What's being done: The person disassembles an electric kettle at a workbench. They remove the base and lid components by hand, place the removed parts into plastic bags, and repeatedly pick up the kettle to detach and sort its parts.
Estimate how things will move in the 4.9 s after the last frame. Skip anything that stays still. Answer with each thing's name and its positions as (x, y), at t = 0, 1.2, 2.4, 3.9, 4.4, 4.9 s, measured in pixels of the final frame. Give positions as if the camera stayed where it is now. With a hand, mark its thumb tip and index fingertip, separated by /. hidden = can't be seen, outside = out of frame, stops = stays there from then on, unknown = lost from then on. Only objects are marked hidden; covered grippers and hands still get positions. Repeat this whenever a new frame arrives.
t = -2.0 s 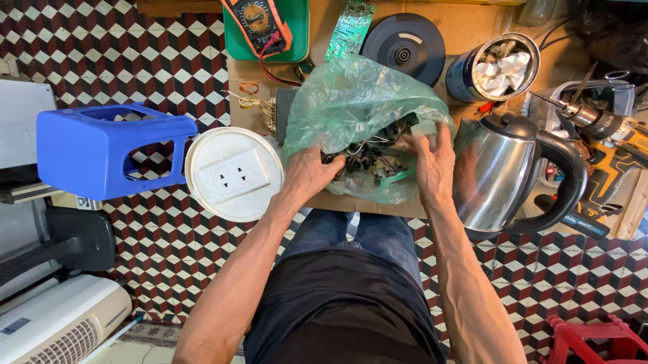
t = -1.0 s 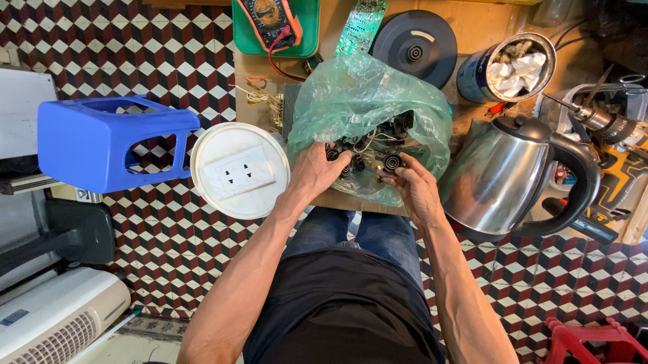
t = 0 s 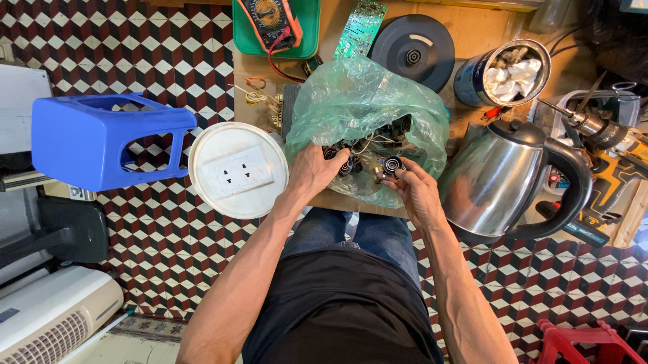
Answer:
green plastic bag of parts: (366, 126) (366, 126) (366, 126) (369, 104) (354, 107) (360, 102)
round black kettle connector: (392, 165) (379, 164) (417, 175) (420, 76) (384, 72) (428, 107)
left hand: (347, 152)/(333, 139) (340, 147)/(325, 128) (343, 133)/(334, 128) (368, 154)/(354, 149) (328, 114)/(332, 107) (409, 111)/(427, 109)
right hand: (401, 171)/(394, 157) (390, 166)/(381, 156) (424, 174)/(421, 166) (432, 56)/(424, 53) (398, 65)/(396, 54) (450, 111)/(437, 93)

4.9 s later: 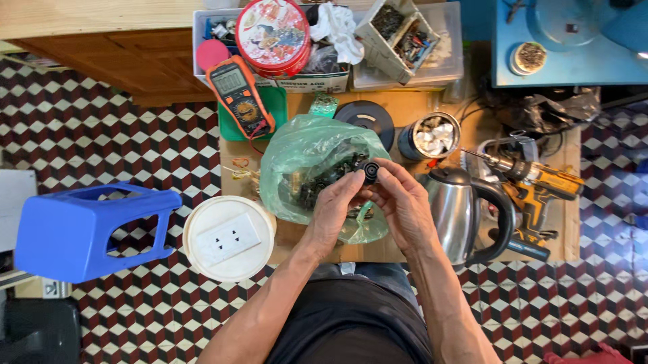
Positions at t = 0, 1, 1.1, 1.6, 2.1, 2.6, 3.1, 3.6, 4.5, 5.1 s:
stainless steel electric kettle: (452, 214) (469, 207) (513, 195) (527, 153) (515, 163) (514, 166) (518, 167) (510, 165) (511, 164) (503, 163)
round black kettle connector: (371, 171) (413, 170) (418, 169) (503, 168) (493, 173) (492, 172) (478, 171) (503, 166) (568, 153) (556, 154)
left hand: (356, 176)/(371, 172) (412, 182)/(402, 156) (420, 182)/(409, 155) (509, 188)/(489, 156) (505, 190)/(487, 159) (501, 188)/(485, 162) (483, 187)/(471, 165) (512, 183)/(494, 158) (580, 173)/(554, 138) (566, 171)/(550, 139)
right hand: (385, 172)/(375, 160) (505, 198)/(504, 201) (564, 185)/(554, 188) (601, 183)/(579, 194) (588, 189)/(574, 203) (587, 191)/(570, 201) (593, 191)/(574, 200) (582, 196)/(566, 205) (518, 219)/(504, 218) (514, 218)/(502, 221)

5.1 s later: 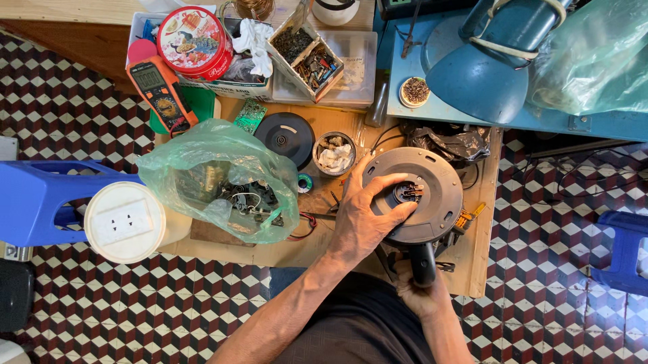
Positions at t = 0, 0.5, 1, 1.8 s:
stainless steel electric kettle: (412, 196) (415, 197) (417, 199) (413, 212)
round black kettle connector: (406, 192) (407, 195) (409, 196) (328, 161)
left hand: (412, 210)/(403, 177) (416, 213)/(402, 184) (419, 214)/(401, 186) (308, 162)/(328, 163)
right hand: (419, 251)/(406, 252) (419, 251)/(400, 252) (421, 253)/(403, 252) (466, 250)/(455, 247)

